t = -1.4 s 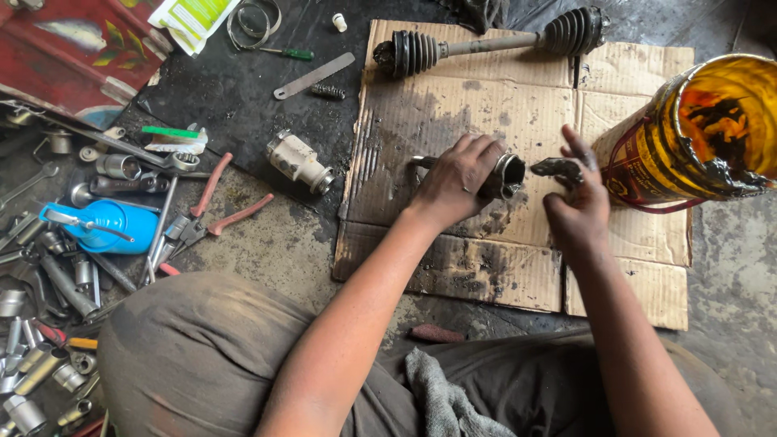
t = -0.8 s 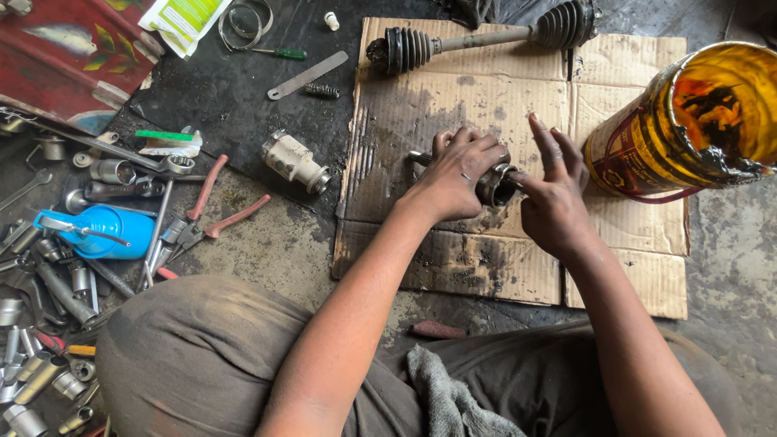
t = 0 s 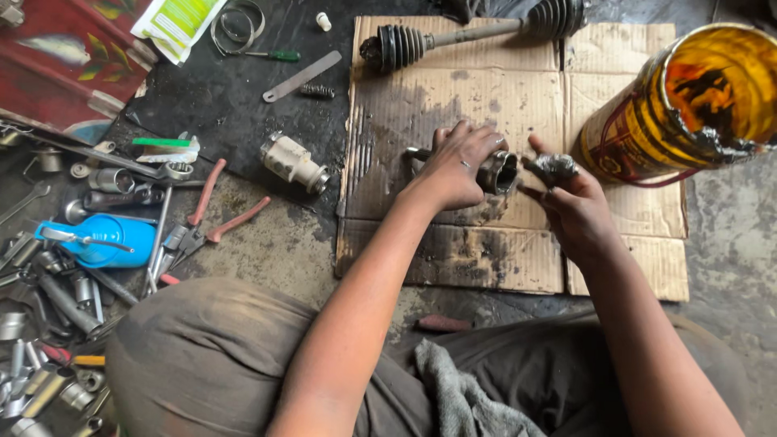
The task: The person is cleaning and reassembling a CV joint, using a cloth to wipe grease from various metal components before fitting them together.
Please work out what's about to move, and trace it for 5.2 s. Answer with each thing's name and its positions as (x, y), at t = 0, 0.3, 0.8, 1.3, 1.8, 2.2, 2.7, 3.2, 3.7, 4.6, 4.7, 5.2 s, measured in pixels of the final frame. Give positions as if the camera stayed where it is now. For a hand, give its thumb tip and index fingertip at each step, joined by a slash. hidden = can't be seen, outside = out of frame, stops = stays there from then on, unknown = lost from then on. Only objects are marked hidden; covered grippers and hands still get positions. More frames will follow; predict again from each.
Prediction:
metal CV joint housing with splined shaft: (489, 170) (490, 171) (466, 144) (489, 160) (503, 166) (500, 170) (499, 171) (498, 165) (497, 171) (499, 182) (497, 180) (498, 164)
left hand: (479, 195)/(503, 138) (494, 202)/(505, 145) (468, 176)/(484, 113) (505, 191)/(517, 143) (506, 189)/(521, 133) (493, 190)/(519, 145) (509, 189)/(520, 145) (506, 184)/(516, 140) (505, 194)/(515, 149) (488, 198)/(519, 163) (497, 194)/(517, 155) (491, 191)/(510, 138)
right hand: (544, 203)/(533, 154) (533, 200)/(509, 167) (551, 188)/(547, 144) (523, 177)/(504, 175) (521, 190)/(511, 191) (512, 203)/(500, 190) (499, 192)/(492, 172) (525, 201)/(505, 154) (523, 199)/(503, 184) (489, 205)/(490, 184) (491, 202)/(490, 174) (524, 207)/(515, 147)

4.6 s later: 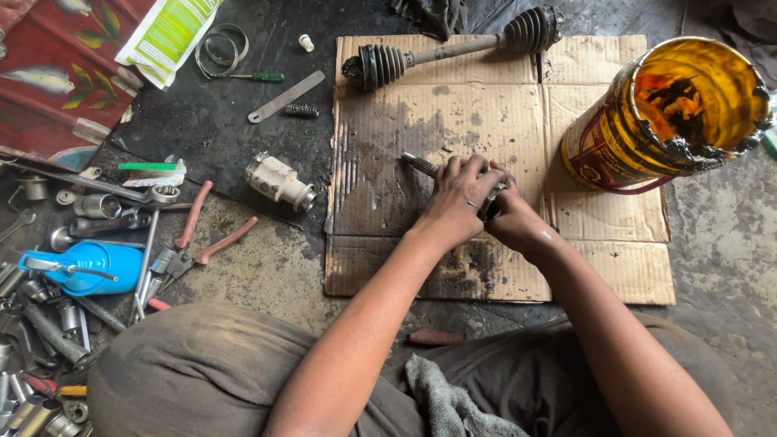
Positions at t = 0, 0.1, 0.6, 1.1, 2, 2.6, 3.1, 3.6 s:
metal CV joint housing with splined shaft: (481, 195) (479, 193) (478, 178) (476, 188) (470, 194) (450, 163) (451, 154) (433, 132)
left hand: (471, 212)/(499, 176) (480, 207)/(497, 169) (473, 205)/(489, 152) (466, 205)/(485, 148) (457, 184)/(481, 164) (457, 168)/(442, 132) (466, 172)/(444, 115) (452, 152)/(423, 100)
right hand: (472, 218)/(473, 197) (474, 216)/(472, 187) (505, 220)/(494, 161) (500, 212)/(478, 201) (471, 223)/(462, 209) (538, 183)/(533, 149) (506, 179)/(516, 156) (502, 179)/(510, 158)

